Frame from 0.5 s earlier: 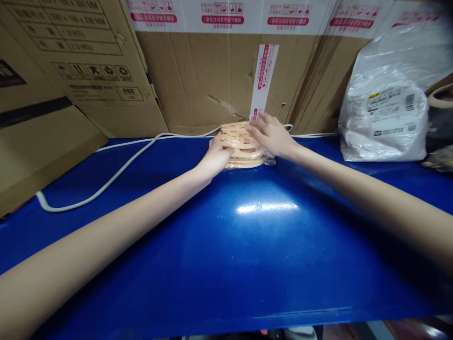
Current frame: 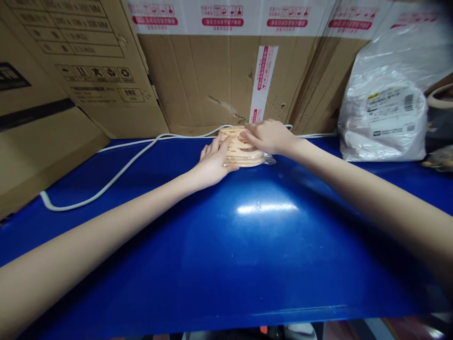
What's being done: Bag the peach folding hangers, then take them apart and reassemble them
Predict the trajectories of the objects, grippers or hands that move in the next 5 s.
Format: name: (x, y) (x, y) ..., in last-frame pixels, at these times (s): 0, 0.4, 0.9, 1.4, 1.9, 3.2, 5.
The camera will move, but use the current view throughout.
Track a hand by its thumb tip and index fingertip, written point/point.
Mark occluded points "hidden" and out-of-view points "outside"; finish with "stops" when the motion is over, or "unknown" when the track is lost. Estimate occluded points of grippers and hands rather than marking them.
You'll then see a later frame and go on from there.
clear plastic hanger bag: (239, 140) (249, 140) (249, 140) (249, 140) (249, 140) (251, 140) (274, 157)
left hand: (236, 167)/(229, 136) (245, 188)/(243, 150) (243, 211)/(240, 184) unknown
right hand: (241, 135)/(247, 136) (250, 157)/(240, 131) (258, 215)/(246, 185) (258, 216)/(246, 186) (258, 216)/(247, 186) (258, 132)/(259, 141) (315, 150)/(314, 130)

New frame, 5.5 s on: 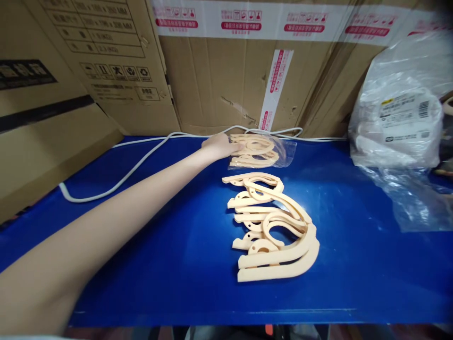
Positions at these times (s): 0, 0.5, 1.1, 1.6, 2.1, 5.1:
clear plastic hanger bag: (259, 151) (251, 147) (257, 173) (265, 197) (262, 192) hidden
left hand: (241, 151)/(230, 150) (236, 126)/(235, 129) (222, 159)/(213, 146) (226, 192)/(230, 170) (220, 191)/(218, 166) (228, 154)/(227, 143)

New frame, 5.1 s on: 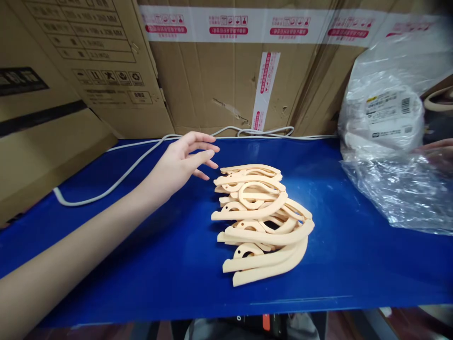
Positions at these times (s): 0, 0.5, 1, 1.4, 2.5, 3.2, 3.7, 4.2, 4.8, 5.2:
clear plastic hanger bag: hidden (386, 193) (380, 174) stops
peach folding hanger: (251, 172) (251, 172) (250, 168) (231, 165) (328, 96) (243, 114) (240, 115) (223, 129) (259, 88) (289, 131)
peach hanger arm: hidden hidden hidden hidden hidden hidden hidden (280, 140) (281, 127) (281, 127)
left hand: (216, 153)/(216, 143) (210, 157)/(209, 149) (229, 168)/(227, 164) (225, 144)/(231, 159) (223, 128)/(215, 135) (250, 130)/(254, 119) (242, 128)/(250, 119) (242, 107)/(228, 126) (246, 89)/(247, 106) (249, 99)/(251, 109)

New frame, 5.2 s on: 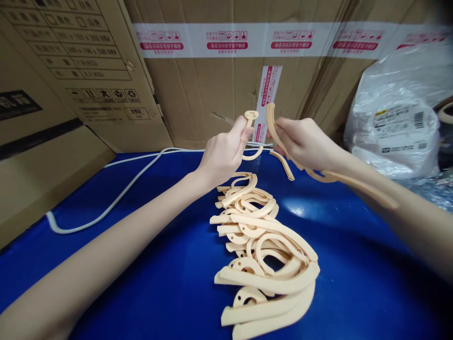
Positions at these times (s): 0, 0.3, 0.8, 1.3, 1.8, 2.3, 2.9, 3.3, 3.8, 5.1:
white cable: (134, 179) (134, 179) (136, 179) (128, 154) (119, 168) (126, 181) stops
peach folding hanger: (294, 159) (303, 147) (312, 140) (308, 144) (299, 141) (277, 106) (257, 165) (260, 168) (268, 156) (283, 162)
peach hanger hook: (253, 140) (246, 162) (240, 162) stops
left hand: (249, 128)/(252, 135) (250, 148)/(243, 160) (140, 185)/(129, 198) (143, 153)/(139, 172) (145, 154)/(127, 163) (252, 131)/(263, 136) (250, 156)/(256, 147) (247, 157)/(248, 148) (249, 141)/(248, 158) (212, 159)/(220, 154)
right hand: (276, 131)/(271, 139) (286, 112)/(271, 126) (295, 108)/(278, 117) (290, 115)/(276, 123) (304, 104)/(291, 108) (297, 111)/(307, 103) (261, 149)/(259, 144) (258, 153)/(253, 152) (267, 155)/(264, 155) (294, 166)/(287, 164)

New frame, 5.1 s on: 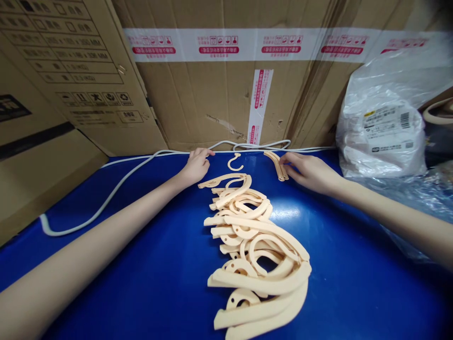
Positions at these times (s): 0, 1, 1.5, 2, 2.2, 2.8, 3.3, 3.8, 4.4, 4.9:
peach hanger end piece: (202, 156) (196, 167) stops
peach folding hanger: (228, 180) (226, 180) (266, 127) (304, 157) (327, 139) (236, 117) (222, 137) (204, 147) (203, 142) (213, 141)
peach hanger end piece: hidden hidden hidden (225, 146) (206, 162) hidden hidden hidden hidden hidden
peach hanger arm: hidden hidden hidden hidden hidden hidden hidden (291, 151) (284, 166) (278, 166)
left hand: (206, 161)/(214, 156) (211, 186)/(208, 187) (219, 119)/(220, 120) (228, 117)/(227, 131) (207, 144)/(205, 155) (241, 132)/(246, 137) (229, 151)/(235, 142) (224, 135)/(228, 138) (215, 115)/(221, 135) (224, 106)/(224, 123)
right hand: (286, 167)/(279, 165) (223, 183)/(217, 180) (251, 118)/(250, 115) (257, 108)/(259, 129) (279, 84)/(265, 103) (287, 96)/(293, 89) (250, 138)/(251, 137) (278, 153)/(284, 156) (265, 157)/(276, 162) (238, 124)/(243, 147)

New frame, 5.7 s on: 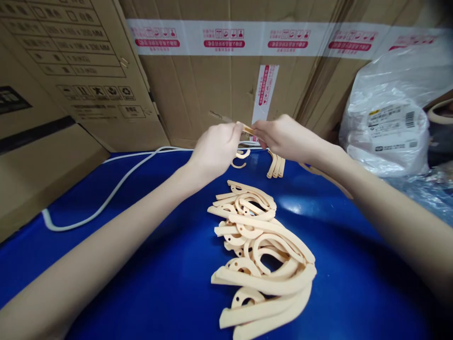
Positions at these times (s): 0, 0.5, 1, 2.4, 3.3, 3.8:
peach folding hanger: (255, 133) (307, 138) (284, 115) (296, 128) (287, 163) (282, 164)
left hand: (241, 121)/(239, 145) (245, 160)/(239, 160) (245, 124)/(247, 154) (213, 137)/(211, 146) (272, 178)/(273, 166) (250, 188)/(244, 191)
right hand: (259, 137)/(258, 144) (277, 111)/(269, 116) (299, 86)/(298, 87) (286, 121)/(289, 132) (295, 169)/(282, 167) (259, 232)/(261, 221)

